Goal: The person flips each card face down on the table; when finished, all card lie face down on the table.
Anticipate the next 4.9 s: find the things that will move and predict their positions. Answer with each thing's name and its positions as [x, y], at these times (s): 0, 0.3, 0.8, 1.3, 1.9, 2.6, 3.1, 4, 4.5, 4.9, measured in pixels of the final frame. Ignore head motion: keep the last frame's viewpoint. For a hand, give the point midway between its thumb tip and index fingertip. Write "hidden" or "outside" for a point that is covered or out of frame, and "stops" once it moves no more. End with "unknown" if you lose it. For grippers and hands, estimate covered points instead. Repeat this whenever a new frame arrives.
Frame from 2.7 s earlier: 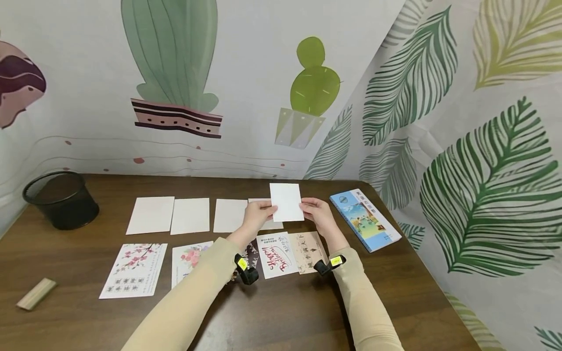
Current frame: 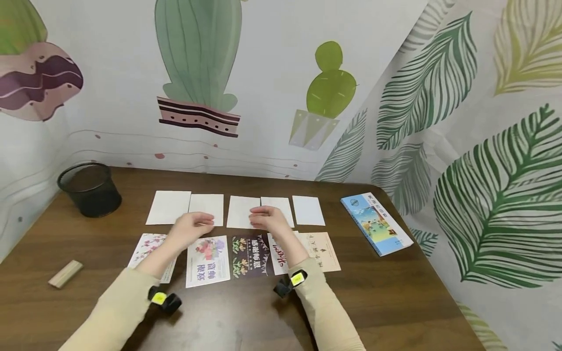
white card with pink blossom branch: [149, 255] [149, 255] [152, 258] [151, 257] [153, 255] [170, 239] [166, 240] [157, 254] [155, 258] [154, 258]
left hand: [214, 223] [169, 228] [134, 239] [138, 240] [142, 245] [165, 228] [167, 229] [141, 246] [138, 249] [139, 249]
right hand: [250, 216] [207, 236] [176, 255] [175, 257] [177, 255] [167, 240] [181, 236] [179, 253] [178, 257] [178, 258]

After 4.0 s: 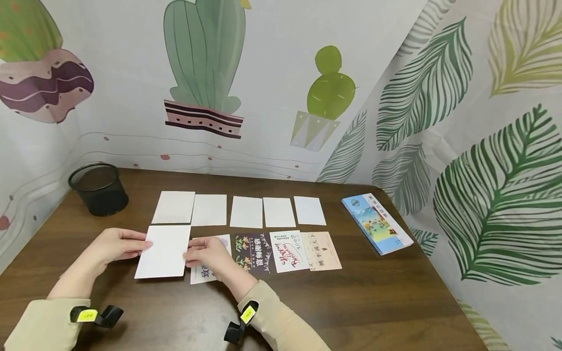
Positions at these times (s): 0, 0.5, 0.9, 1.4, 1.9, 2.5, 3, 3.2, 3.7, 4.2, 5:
white card with flowers and purple lettering: [210, 259] [210, 259] [210, 259] [210, 259] [210, 259] [210, 259] [211, 258] [211, 259] [209, 256] [211, 253] [218, 233]
left hand: [148, 244] [144, 247] [145, 247] [144, 247] [161, 241] [205, 239] [207, 249] [207, 251] [208, 248] [208, 243] [223, 226]
right hand: [184, 251] [183, 255] [183, 255] [181, 256] [199, 247] [231, 239] [231, 240] [231, 241] [229, 242] [222, 249] [225, 231]

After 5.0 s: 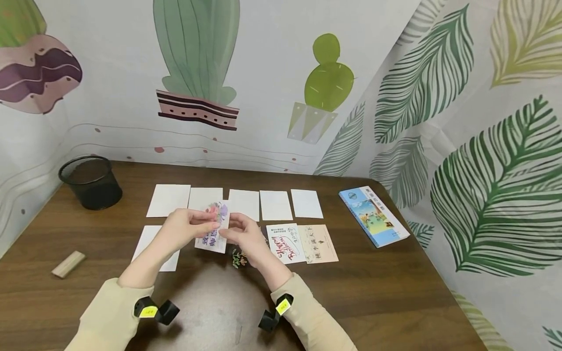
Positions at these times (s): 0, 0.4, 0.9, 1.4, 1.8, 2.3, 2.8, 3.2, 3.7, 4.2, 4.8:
white card with flowers and purple lettering: [213, 227] [214, 225] [209, 224] [208, 229] [207, 239] [205, 243] stops
left hand: [218, 220] [217, 216] [202, 214] [192, 221] [190, 233] [188, 238] [186, 239] [187, 235] [219, 231] [231, 233] [234, 235]
right hand: [221, 225] [214, 225] [223, 224] [228, 230] [227, 237] [225, 241] [224, 241] [225, 241] [254, 229] [269, 234] [269, 233]

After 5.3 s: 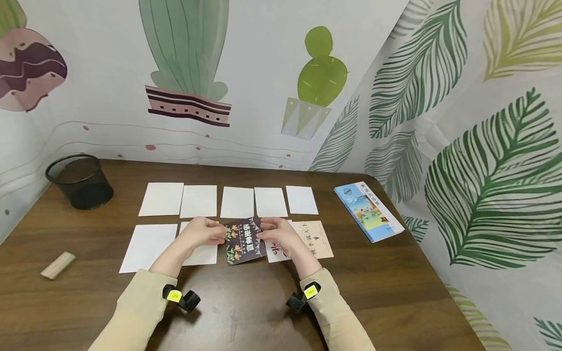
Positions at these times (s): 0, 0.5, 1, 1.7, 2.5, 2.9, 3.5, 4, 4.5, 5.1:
dark purple floral card: [245, 241] [242, 242] [242, 232] [241, 224] [240, 224] [244, 227] [242, 238] [241, 241] stops
left hand: [226, 231] [225, 231] [237, 224] [242, 216] [236, 217] [230, 220] [224, 231] [223, 232] [222, 232] [242, 230]
right hand: [259, 229] [251, 234] [252, 225] [245, 221] [253, 221] [259, 223] [259, 233] [258, 236] [260, 234] [291, 222]

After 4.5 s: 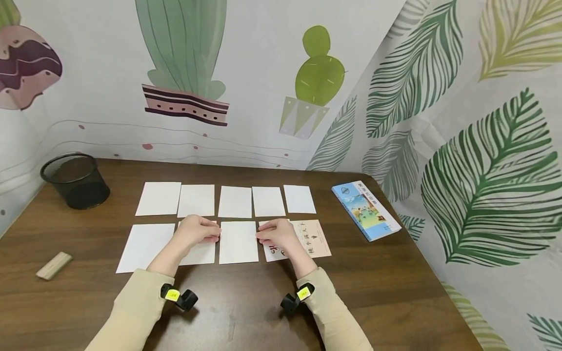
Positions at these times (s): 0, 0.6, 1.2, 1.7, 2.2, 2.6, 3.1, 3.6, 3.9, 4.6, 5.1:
white card with red script: [278, 242] [278, 242] [280, 240] [279, 240] [277, 240] [276, 238] [278, 234] [278, 218] stops
left hand: [220, 231] [240, 229] [264, 221] [270, 230] [268, 230] [267, 228] [268, 223] [279, 214] [279, 211] [282, 209] [272, 215]
right hand: [258, 233] [289, 221] [287, 221] [287, 222] [290, 221] [289, 221] [286, 226] [287, 214] [286, 210] [280, 212] [288, 213]

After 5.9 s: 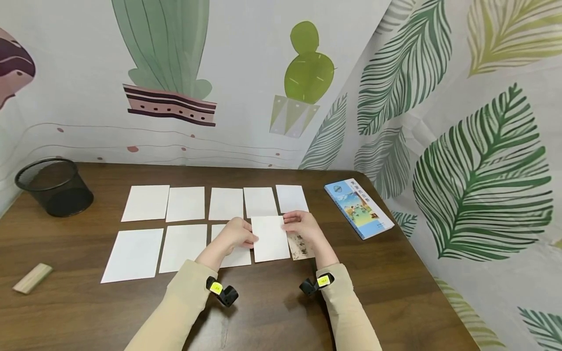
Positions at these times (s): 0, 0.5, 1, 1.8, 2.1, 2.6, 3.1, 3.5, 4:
beige card with calligraphy: [301, 245] [301, 245] [301, 245] [301, 245] [305, 239] [305, 239] [306, 239] [306, 236] [306, 232]
left hand: [256, 236] [255, 237] [257, 236] [271, 225] [283, 227] [289, 233] stops
right hand: [284, 223] [283, 225] [283, 226] [306, 220] [316, 225] [316, 228] [318, 224] [311, 227] [308, 226]

